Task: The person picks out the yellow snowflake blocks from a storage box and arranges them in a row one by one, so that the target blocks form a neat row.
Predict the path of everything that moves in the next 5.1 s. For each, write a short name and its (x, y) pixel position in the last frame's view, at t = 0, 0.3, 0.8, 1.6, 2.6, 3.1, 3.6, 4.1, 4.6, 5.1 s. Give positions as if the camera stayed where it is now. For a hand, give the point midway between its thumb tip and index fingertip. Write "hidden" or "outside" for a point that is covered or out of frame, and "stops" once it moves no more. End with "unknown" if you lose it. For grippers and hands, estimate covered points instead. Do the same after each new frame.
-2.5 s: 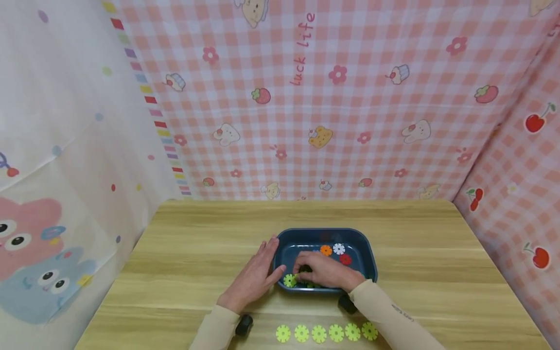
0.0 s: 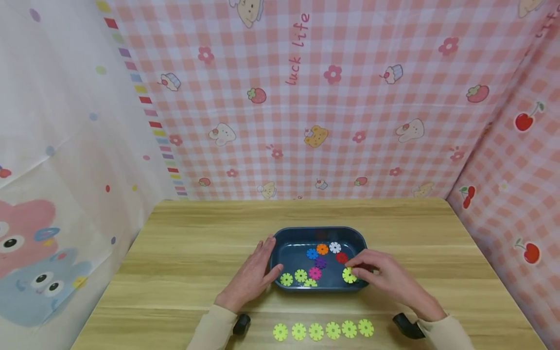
yellow snowflake block: (349, 275) (363, 283) (381, 305) (384, 324) stops
right hand: (343, 265) (356, 272) (374, 291) (374, 308) (375, 302) (354, 274) (330, 264) (312, 262) (301, 263) (296, 268)

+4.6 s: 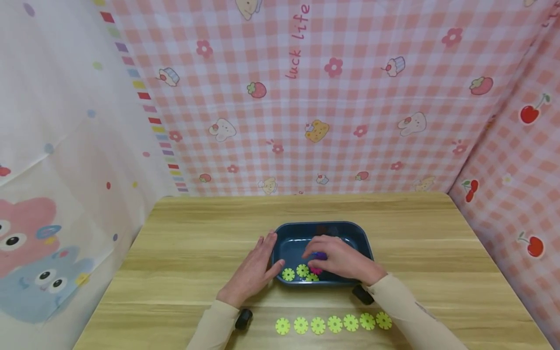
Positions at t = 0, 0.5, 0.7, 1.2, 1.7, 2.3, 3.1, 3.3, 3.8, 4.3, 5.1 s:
yellow snowflake block: (303, 270) (303, 270) (303, 270) (302, 270) (301, 268) (301, 270) (301, 269) (301, 269) (303, 263) (310, 259) (328, 260)
right hand: (303, 258) (297, 263) (296, 265) (296, 268) (298, 263) (297, 267) (296, 267) (297, 267) (298, 262) (304, 257) (322, 258)

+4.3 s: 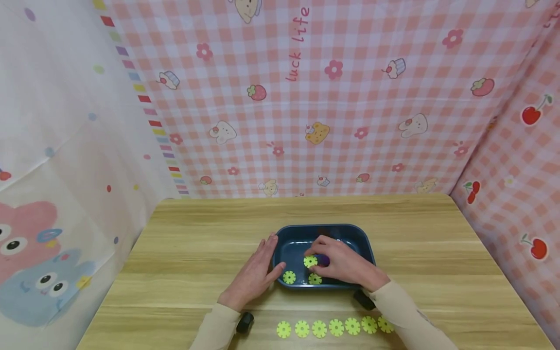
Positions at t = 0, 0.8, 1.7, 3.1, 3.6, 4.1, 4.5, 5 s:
yellow snowflake block: (311, 262) (329, 262) (357, 274) (391, 302) (398, 312) (400, 318) stops
right hand: (305, 259) (323, 260) (350, 270) (383, 297) (387, 308) (390, 313) (390, 311) (368, 280)

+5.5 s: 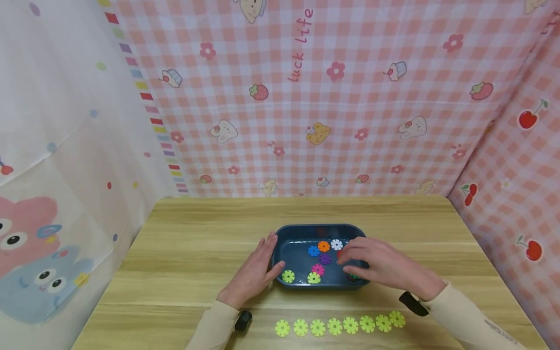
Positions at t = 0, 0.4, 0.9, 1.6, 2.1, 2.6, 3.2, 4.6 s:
yellow snowflake block: (314, 278) (314, 278) (314, 278) (314, 278) (314, 279) (316, 279) (315, 275) (337, 262)
right hand: (337, 265) (322, 264) (313, 270) (311, 274) (310, 276) (311, 277) (311, 271) (332, 259)

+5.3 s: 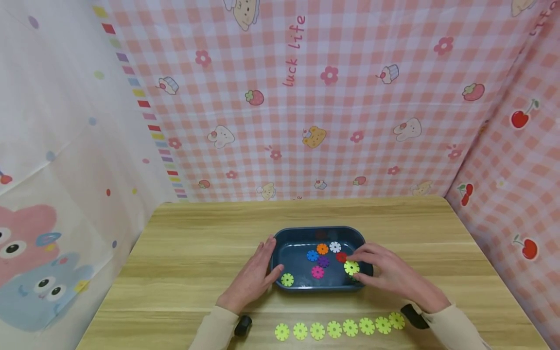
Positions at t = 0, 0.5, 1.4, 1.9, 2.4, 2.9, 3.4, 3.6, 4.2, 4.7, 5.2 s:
yellow snowflake block: (351, 267) (364, 272) (383, 284) (393, 291) (403, 301) (410, 310) (412, 314) stops
right hand: (345, 265) (358, 269) (376, 280) (385, 287) (394, 296) (399, 306) (401, 309) (400, 311) (400, 307) (382, 278) (350, 265)

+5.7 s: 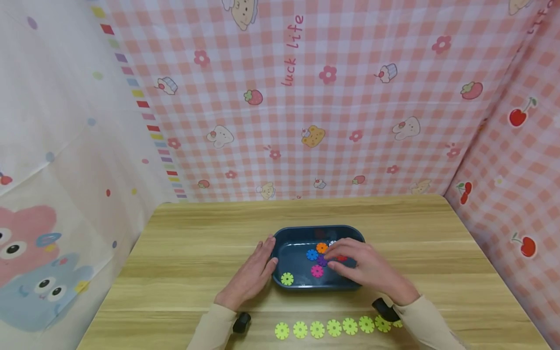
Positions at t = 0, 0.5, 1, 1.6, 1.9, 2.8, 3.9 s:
yellow snowflake block: (287, 279) (287, 279) (287, 279) (287, 279) (287, 278) (293, 273) (311, 265)
right hand: (323, 261) (301, 263) (290, 267) (285, 272) (285, 274) (289, 269) (306, 263)

